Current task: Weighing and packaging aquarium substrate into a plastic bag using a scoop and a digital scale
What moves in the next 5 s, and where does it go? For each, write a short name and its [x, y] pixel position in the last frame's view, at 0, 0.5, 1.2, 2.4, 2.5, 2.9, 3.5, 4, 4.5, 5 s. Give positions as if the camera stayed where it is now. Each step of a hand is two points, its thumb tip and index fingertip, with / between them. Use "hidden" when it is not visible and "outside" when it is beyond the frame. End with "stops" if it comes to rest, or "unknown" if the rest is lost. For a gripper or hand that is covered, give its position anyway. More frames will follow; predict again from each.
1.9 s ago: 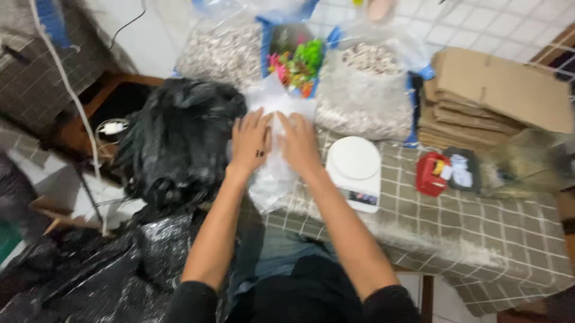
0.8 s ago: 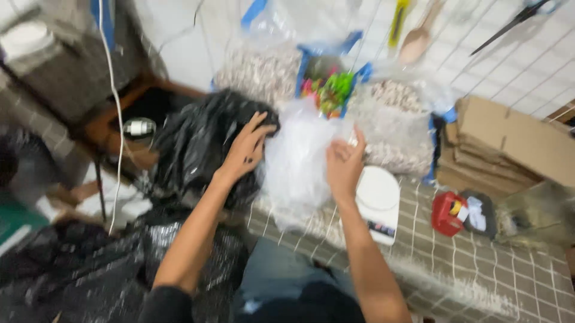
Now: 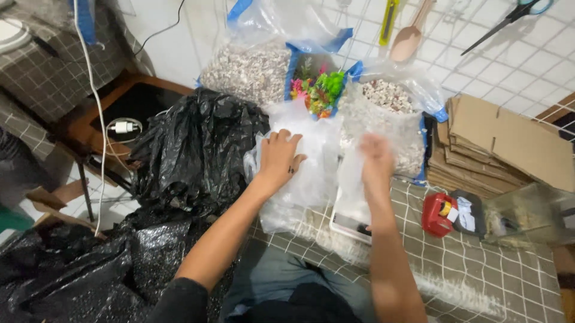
small clear plastic bag: [352, 179] [307, 182] [405, 197] [393, 143] [394, 141] [404, 152] [388, 170] [397, 168] [393, 171] [412, 137]
left hand: [303, 157]/[300, 138] [271, 136]/[283, 125] [300, 154]/[306, 138] [393, 174]/[376, 158] [396, 175]/[376, 145] [388, 177]/[395, 167] [383, 155]/[382, 160] [387, 172]/[385, 159] [403, 167]/[411, 157] [416, 138]/[425, 114]
right hand: [365, 144]/[369, 136] [301, 159]/[300, 147] [430, 179]/[427, 167] [391, 171]/[403, 163] [403, 168]/[409, 167] [426, 167]/[427, 166] [409, 167]/[408, 165] [400, 178]/[404, 174] [398, 176]/[395, 173] [426, 128]/[435, 122]

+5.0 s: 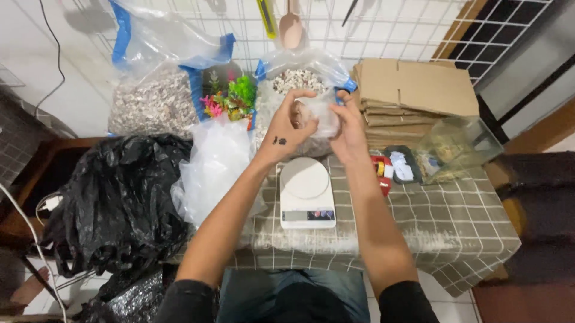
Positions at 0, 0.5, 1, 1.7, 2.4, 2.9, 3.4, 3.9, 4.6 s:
small clear plastic bag: [318, 117] [293, 120] [305, 128] [311, 125] [312, 128] [303, 135] [303, 132] [304, 132] [296, 114]
left hand: [316, 118]/[315, 94] [279, 116]/[280, 107] [301, 129]/[298, 114] [307, 136]/[299, 122] [306, 132]/[303, 128] [297, 131]/[292, 116] [294, 125]/[305, 122] [304, 128]/[312, 117] [288, 108]/[292, 112]
right hand: [331, 103]/[338, 95] [294, 129]/[301, 114] [313, 120]/[313, 109] [322, 127]/[322, 117] [319, 126]/[327, 116] [316, 120]/[318, 116] [312, 123]/[308, 122] [315, 129]/[315, 122] [303, 130]/[305, 126]

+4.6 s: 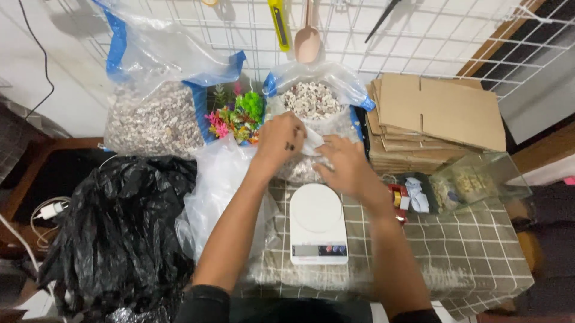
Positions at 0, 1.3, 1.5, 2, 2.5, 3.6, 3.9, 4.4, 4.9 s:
small clear plastic bag: [310, 141] [283, 131] [283, 116] [285, 105] [274, 106] [288, 117] [283, 105] [284, 116] [295, 116]
pale pink plastic scoop: [307, 38] [337, 82] [370, 102] [376, 102] [370, 101] [348, 98] [339, 92] [332, 102] [346, 104]
left hand: [301, 133]/[305, 136] [272, 133]/[281, 126] [290, 114]/[279, 114] [282, 101]/[279, 104] [260, 102]/[265, 105] [276, 112]/[280, 113] [274, 110]/[278, 101] [284, 109]/[272, 120] [289, 107]/[288, 120]
right hand: [318, 161]/[320, 157] [335, 68]/[347, 68] [375, 85]/[381, 92] [372, 93]/[382, 101] [363, 98]/[371, 102] [349, 88]/[351, 93] [338, 82]/[338, 84] [333, 95]/[338, 93] [361, 95]/[370, 94]

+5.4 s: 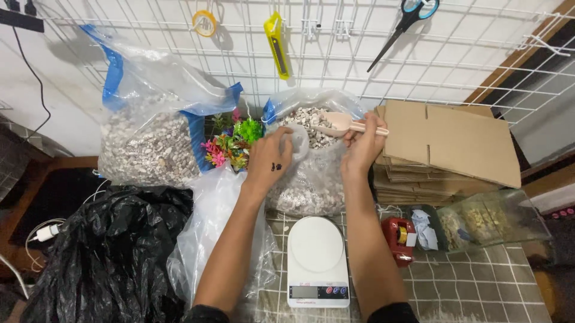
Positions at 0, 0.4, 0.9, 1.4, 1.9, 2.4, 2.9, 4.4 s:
small clear plastic bag: [297, 144] [295, 147] [294, 136] [286, 134] [287, 135] [289, 134] [292, 141] [274, 136]
pale pink plastic scoop: [344, 125] [322, 128] [313, 128] [333, 125] [328, 128] [343, 115] [321, 126] [319, 115]
left hand: [287, 137]/[292, 133] [288, 137]/[295, 129] [284, 132]/[288, 119] [271, 131]/[280, 119] [271, 127]/[281, 115] [273, 124]/[282, 111] [278, 127]/[285, 112] [266, 142]/[271, 112]
right hand: [372, 114]/[368, 116] [358, 109]/[342, 113] [321, 116]/[317, 119] [354, 108]/[346, 115] [333, 121]/[331, 121] [364, 111]/[368, 112] [337, 112]/[341, 104] [336, 114]/[333, 113]

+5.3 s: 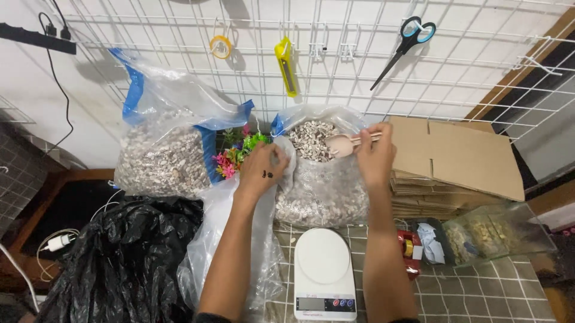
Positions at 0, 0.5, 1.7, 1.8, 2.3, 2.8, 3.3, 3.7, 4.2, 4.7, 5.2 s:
small clear plastic bag: [285, 158] [300, 156] [299, 161] [299, 161] [287, 147] [289, 160] [283, 157] [293, 154] [291, 159] [289, 159] [286, 161]
pale pink plastic scoop: [347, 144] [336, 148] [326, 140] [327, 140] [290, 151] [336, 141] [339, 136] [341, 147] [324, 147] [330, 146] [334, 142]
left hand: [284, 157]/[281, 159] [296, 153]/[306, 149] [288, 156]/[299, 136] [286, 157]/[298, 136] [283, 154]/[286, 119] [295, 152]/[288, 140] [287, 150]/[280, 151] [300, 148]/[295, 155] [296, 153]/[293, 140] [284, 142]/[290, 134] [287, 149]/[275, 136]
right hand: [362, 130]/[367, 131] [352, 140]/[363, 137] [354, 127]/[356, 132] [345, 129]/[349, 132] [285, 152]/[287, 156] [336, 134]/[338, 137] [337, 137]/[343, 138] [347, 140]/[353, 142] [330, 149]/[330, 151] [341, 137]/[339, 139] [354, 134]/[342, 137]

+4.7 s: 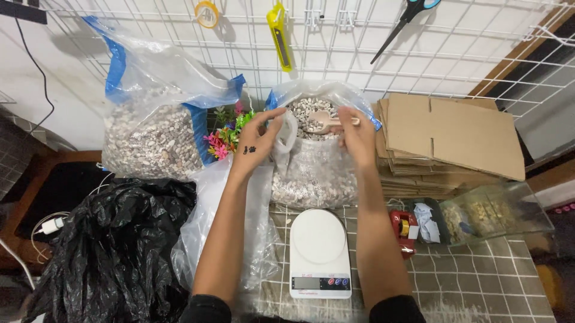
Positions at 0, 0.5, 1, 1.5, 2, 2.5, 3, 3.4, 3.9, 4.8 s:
pale pink plastic scoop: [326, 122] [330, 118] [319, 118] [309, 125] [301, 132] [295, 135] [330, 121] [316, 121] [342, 111] [300, 121]
left hand: [276, 118]/[284, 110] [281, 125]/[268, 112] [281, 124]/[282, 110] [279, 123]/[284, 112] [279, 125]/[282, 111] [272, 122]/[276, 108] [271, 126]/[272, 117] [270, 128]/[269, 113] [271, 128]/[269, 108] [265, 126]/[265, 120]
right hand: [338, 112]/[336, 115] [352, 109]/[338, 112] [348, 101]/[329, 106] [317, 113]/[309, 119] [292, 126]/[290, 128] [290, 128]/[287, 126] [332, 111]/[331, 116] [322, 118]/[319, 119] [358, 106]/[350, 108] [309, 119]/[305, 120]

